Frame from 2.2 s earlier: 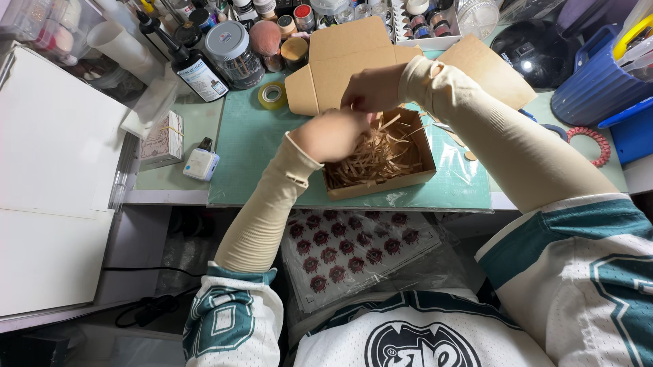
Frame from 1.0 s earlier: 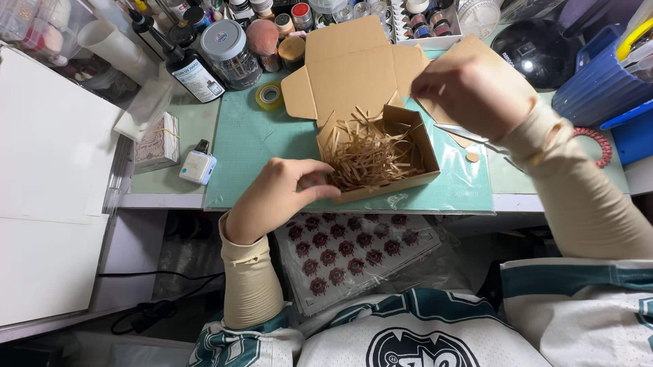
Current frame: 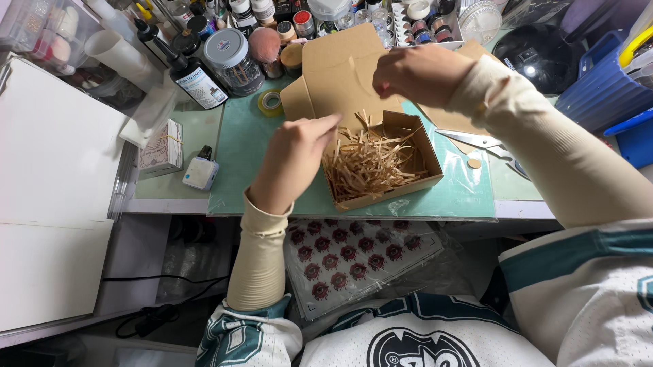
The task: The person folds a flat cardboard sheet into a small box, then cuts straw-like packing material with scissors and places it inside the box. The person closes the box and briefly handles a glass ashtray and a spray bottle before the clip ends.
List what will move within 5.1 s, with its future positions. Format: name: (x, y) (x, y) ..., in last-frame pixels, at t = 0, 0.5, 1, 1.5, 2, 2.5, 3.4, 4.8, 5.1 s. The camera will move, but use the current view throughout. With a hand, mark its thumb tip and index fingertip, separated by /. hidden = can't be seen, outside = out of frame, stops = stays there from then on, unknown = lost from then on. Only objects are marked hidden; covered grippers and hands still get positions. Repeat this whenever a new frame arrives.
shredded brown packing paper: (371, 161) (372, 161) (370, 172) (365, 172) (374, 167) (374, 160) (383, 161) (341, 148) (341, 148)
left hand: (332, 136)/(341, 110) (336, 122)/(326, 99) (344, 179)/(320, 142) (332, 202)/(327, 190) (361, 168)/(350, 149) (354, 190)/(349, 179) (368, 189)/(366, 182) (327, 131)/(319, 111) (336, 134)/(338, 118)
right hand: (387, 95)/(388, 92) (370, 109)/(359, 103) (385, 152)/(374, 152) (386, 169)/(367, 152) (407, 168)/(387, 153) (410, 178)/(400, 170) (372, 122)/(355, 116) (408, 110)/(385, 90) (405, 118)/(393, 116)

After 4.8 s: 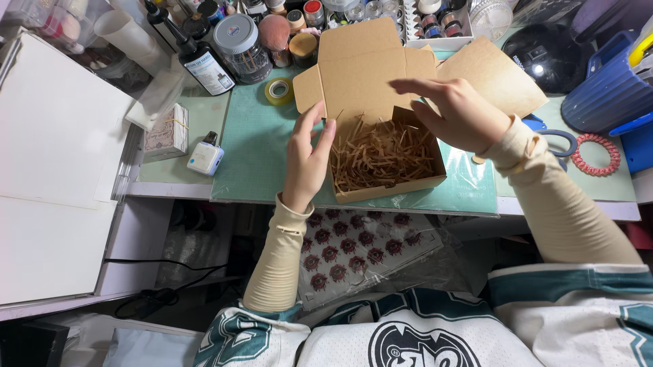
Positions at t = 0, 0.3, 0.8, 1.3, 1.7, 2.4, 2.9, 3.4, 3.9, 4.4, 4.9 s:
brown cardboard box: (375, 120) (376, 121) (373, 110) (356, 96) (356, 96) (356, 96) (356, 96) (356, 96) (356, 96) (356, 96) (372, 107)
left hand: (332, 123)/(324, 103) (341, 126)/(344, 111) (335, 107)/(346, 97) (293, 92)/(304, 66) (393, 150)/(390, 91) (424, 154)/(407, 92) (180, 288)/(166, 282) outside (282, 196)/(272, 191) (320, 84)/(319, 77) (369, 51)/outside
right hand: (413, 105)/(392, 84) (411, 113)/(398, 111) (408, 96)/(394, 114) (457, 74)/(452, 38) (388, 97)/(395, 34) (418, 129)/(418, 65) (334, 176)/(321, 165) (293, 206)/(284, 204) (387, 158)/(381, 153) (414, 168)/(414, 142) (404, 190)/(412, 180)

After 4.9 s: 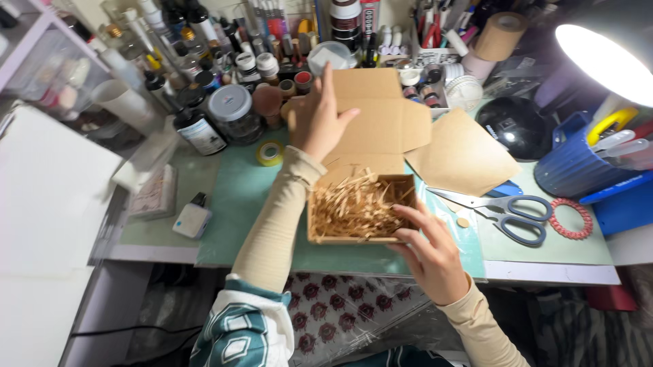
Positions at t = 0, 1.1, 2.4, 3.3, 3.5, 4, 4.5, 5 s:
brown cardboard box: (361, 173) (376, 195) (362, 199) (321, 201) (321, 201) (317, 200) (311, 201) (325, 202)
kraft paper sheet: (463, 153) (463, 153) (463, 153) (446, 155) (433, 169) (428, 178) (402, 182) (439, 165)
left hand: (355, 110)/(325, 62) (339, 216)/(343, 203) (359, 242)/(343, 201) (297, 241)/(303, 215) (298, 240)/(305, 214) (294, 241)/(301, 216) (292, 240)/(297, 216) (294, 237)/(314, 213)
right hand: (394, 244)/(400, 235) (399, 245)/(399, 231) (398, 233)/(390, 216) (484, 129)/(485, 118) (461, 150)/(459, 134) (442, 166)/(457, 137) (404, 206)/(393, 180) (469, 164)/(464, 145)

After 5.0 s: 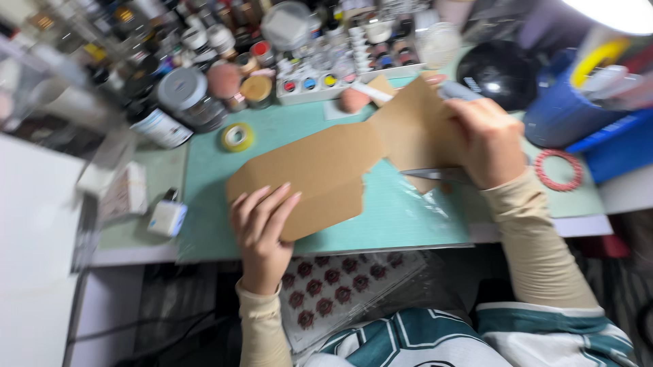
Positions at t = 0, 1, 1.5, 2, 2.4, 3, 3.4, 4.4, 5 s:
brown cardboard box: (304, 181) (323, 123) stops
kraft paper sheet: (418, 127) (405, 131) stops
left hand: (279, 219)/(294, 194) (383, 194)/(323, 125) (372, 148)/(338, 106) (343, 202)/(332, 191) outside outside outside outside outside

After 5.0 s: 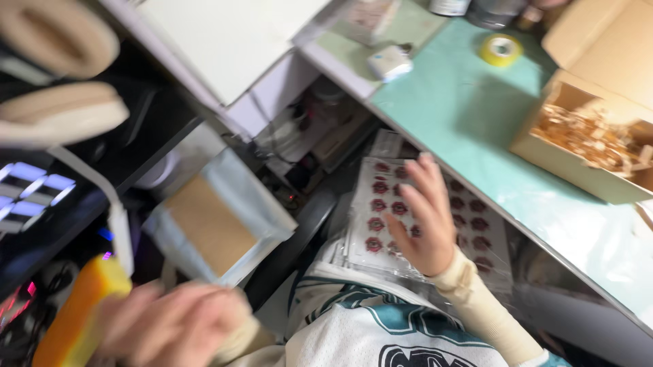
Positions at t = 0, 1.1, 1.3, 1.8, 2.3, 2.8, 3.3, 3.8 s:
clear round glass ashtray: hidden hidden hidden hidden hidden outside (578, 204) (579, 231)
left hand: (204, 295)/(196, 302) (455, 173)/(455, 164) (461, 156)/(462, 146) unknown
right hand: (386, 212)/(402, 184) (509, 231)/(505, 217) (546, 215)/(545, 202) (451, 148)/(444, 124) (400, 88)/(380, 62) outside (629, 212)/(618, 180) (617, 257)/outside

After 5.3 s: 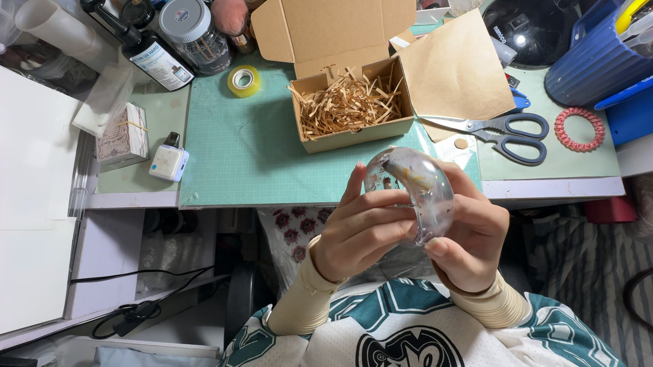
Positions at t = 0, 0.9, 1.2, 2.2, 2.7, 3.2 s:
clear round glass ashtray: (410, 194) (396, 152) (393, 153) (387, 189) (363, 195) (264, 138)
left hand: (414, 233)/(412, 226) (402, 197)/(382, 166) (399, 194)/(382, 174) (395, 228)/(379, 189) (339, 185)/(339, 188) (289, 143)/(276, 133)
right hand: (432, 242)/(414, 217) (429, 124)/(385, 124) (434, 129)/(387, 114) (416, 190)/(378, 164) (427, 161)/(378, 165) (407, 166)/(391, 169)

